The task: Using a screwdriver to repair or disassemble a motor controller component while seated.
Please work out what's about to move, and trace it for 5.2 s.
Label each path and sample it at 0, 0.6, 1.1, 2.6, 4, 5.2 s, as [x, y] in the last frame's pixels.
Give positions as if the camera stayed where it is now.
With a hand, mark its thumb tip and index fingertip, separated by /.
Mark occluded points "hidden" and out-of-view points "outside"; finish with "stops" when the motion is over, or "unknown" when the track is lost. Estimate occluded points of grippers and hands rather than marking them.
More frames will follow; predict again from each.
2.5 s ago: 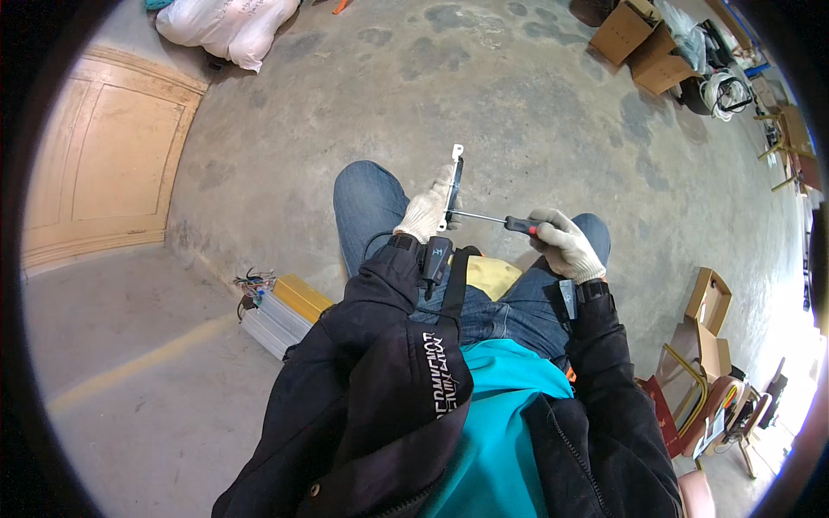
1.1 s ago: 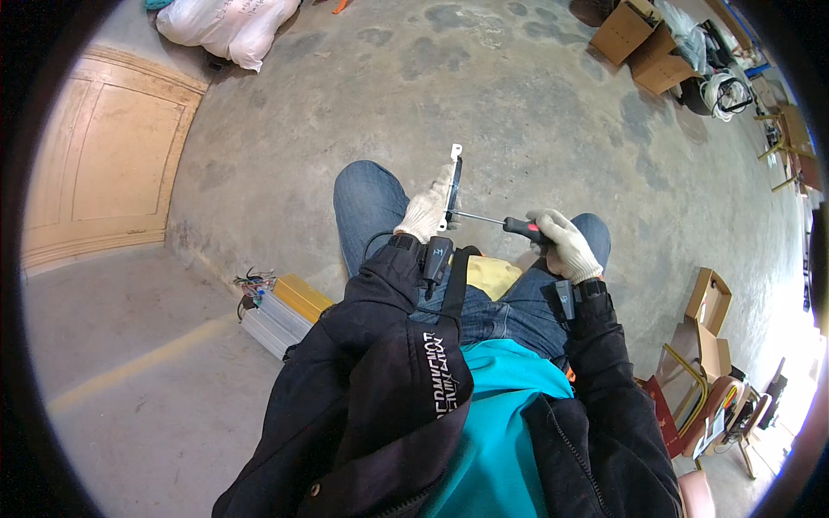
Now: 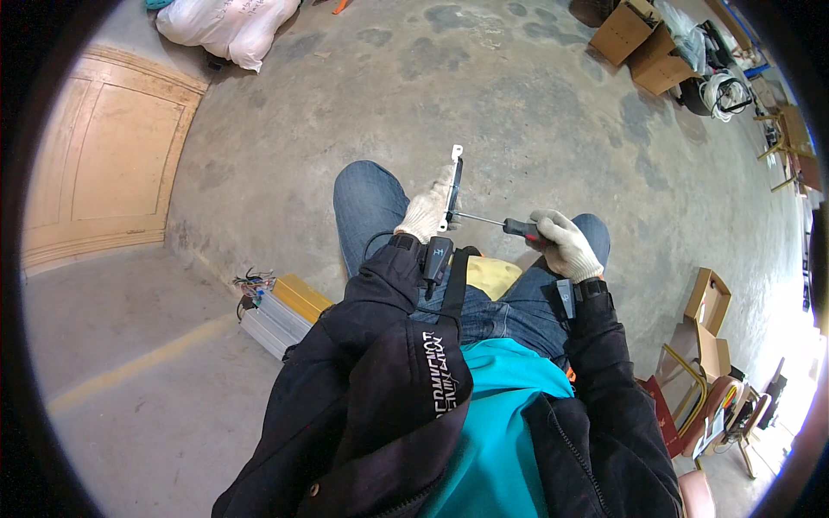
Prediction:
screwdriver with black and red handle: [509, 225] [513, 222] [512, 222] [517, 222] [511, 226] [526, 218]
left hand: [449, 167]/[457, 192] [449, 167]/[458, 191] [450, 168]/[458, 192] [462, 192]/[455, 197] [447, 165]/[458, 196] [456, 160]/[466, 193]
right hand: [543, 217]/[533, 216] [545, 215]/[532, 216] [546, 215]/[537, 210] [549, 211]/[535, 214] [541, 216]/[531, 219] [559, 202]/[538, 219]

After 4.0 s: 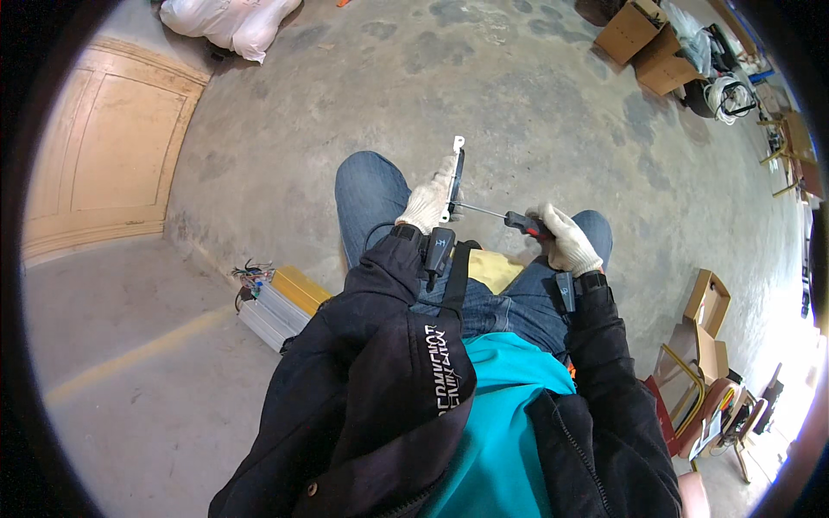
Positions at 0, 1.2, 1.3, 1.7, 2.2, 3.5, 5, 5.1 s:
screwdriver with black and red handle: [510, 219] [526, 211] [526, 212] [516, 215] [509, 219] stops
left hand: [447, 157]/[457, 188] [456, 152]/[466, 185] [459, 152]/[467, 188] [459, 184]/[456, 183] [443, 159]/[454, 188] stops
right hand: [541, 209]/[530, 213] [559, 196]/[538, 213] [555, 200]/[538, 212] [551, 199]/[532, 217] [546, 207]/[530, 217] stops

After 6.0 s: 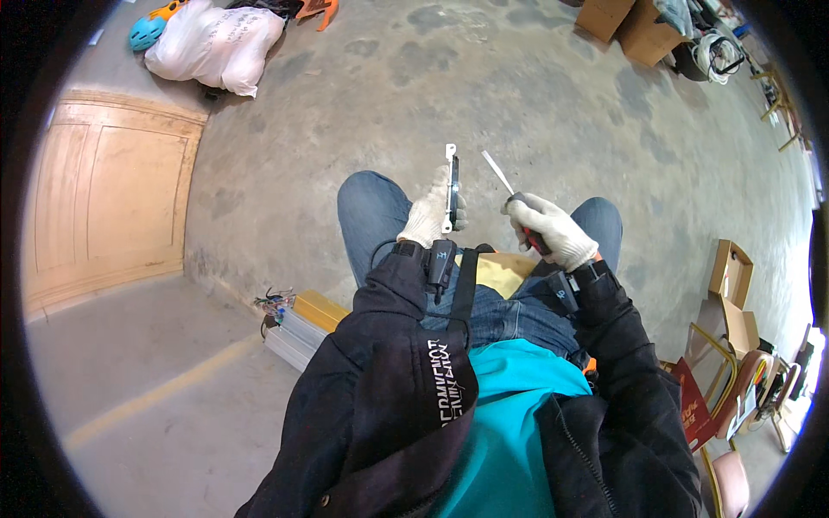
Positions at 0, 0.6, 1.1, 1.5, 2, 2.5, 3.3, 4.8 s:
screwdriver with black and red handle: [516, 198] [470, 203] [467, 211] [489, 189] [505, 178] [526, 195] [533, 181] [540, 152]
slim white and black component with wire: [452, 189] [462, 183] [464, 193] [472, 182] [466, 179] [455, 177] [464, 176] [506, 182]
left hand: [439, 167]/[459, 190] [462, 194]/[457, 182] [463, 187]/[462, 204] [470, 195]/[477, 187] [469, 183]/[474, 182] [457, 175]/[461, 180] [460, 180]/[455, 170] [495, 177]/[503, 177]
right hand: [518, 211]/[510, 210] [461, 217]/[474, 204] [465, 222]/[474, 209] [477, 205]/[487, 199] [489, 196]/[502, 182] [525, 205]/[527, 195] [560, 190]/[553, 184] [518, 168]/[519, 143]

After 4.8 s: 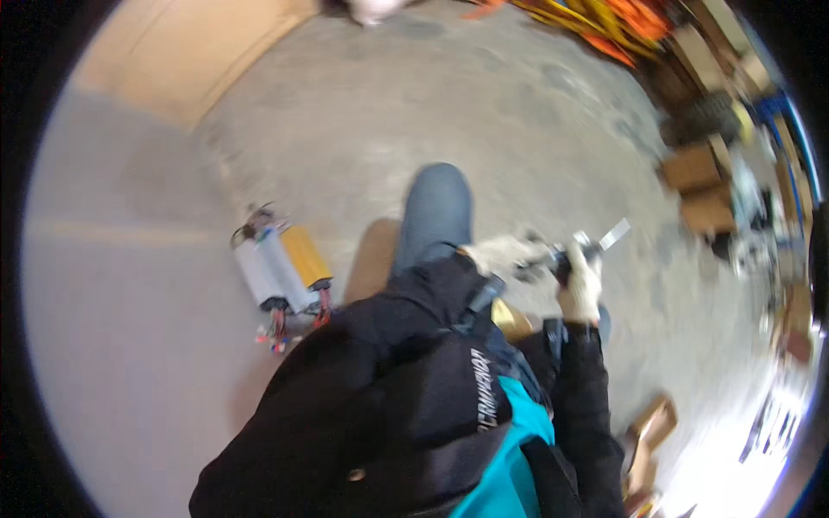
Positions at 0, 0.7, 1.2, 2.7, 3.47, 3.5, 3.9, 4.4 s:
screwdriver with black and red handle: [591, 253] [591, 245] [587, 245] [557, 281] stops
slim white and black component with wire: [552, 258] [539, 258] [534, 232] [529, 218] stops
left hand: [548, 250]/[550, 252] [539, 243]/[543, 262] [524, 225]/[528, 237] [518, 215]/[522, 223] stops
right hand: [567, 254]/[579, 236] [567, 241]/[569, 238] [581, 250]/[570, 248] [580, 295]/[568, 289] [582, 295]/[570, 288] [582, 295]/[570, 288] [585, 295]/[575, 286] [591, 288]/[577, 281]

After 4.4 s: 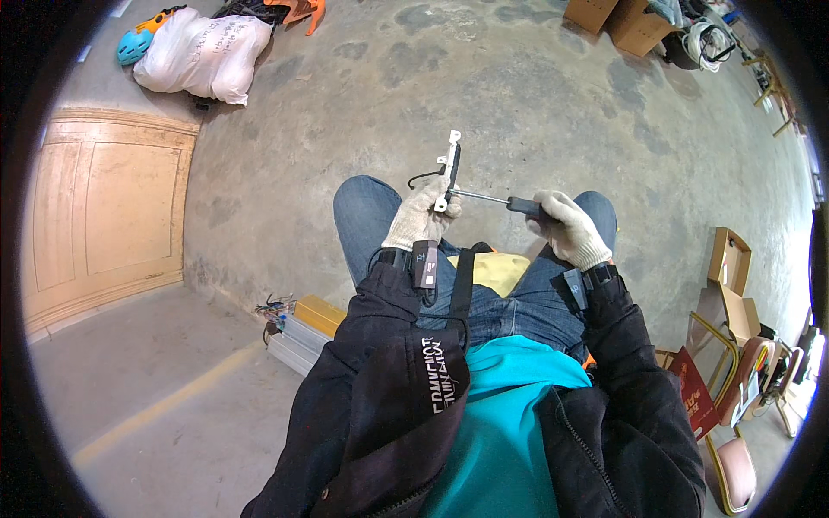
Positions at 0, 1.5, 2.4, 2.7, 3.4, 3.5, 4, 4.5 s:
right hand: [551, 194]/[537, 194] [549, 196]/[534, 196] [550, 199]/[537, 198] [544, 199]/[529, 220] [550, 198]/[537, 196] [549, 197]/[536, 195] [548, 199]/[537, 193] [551, 194]/[539, 188]

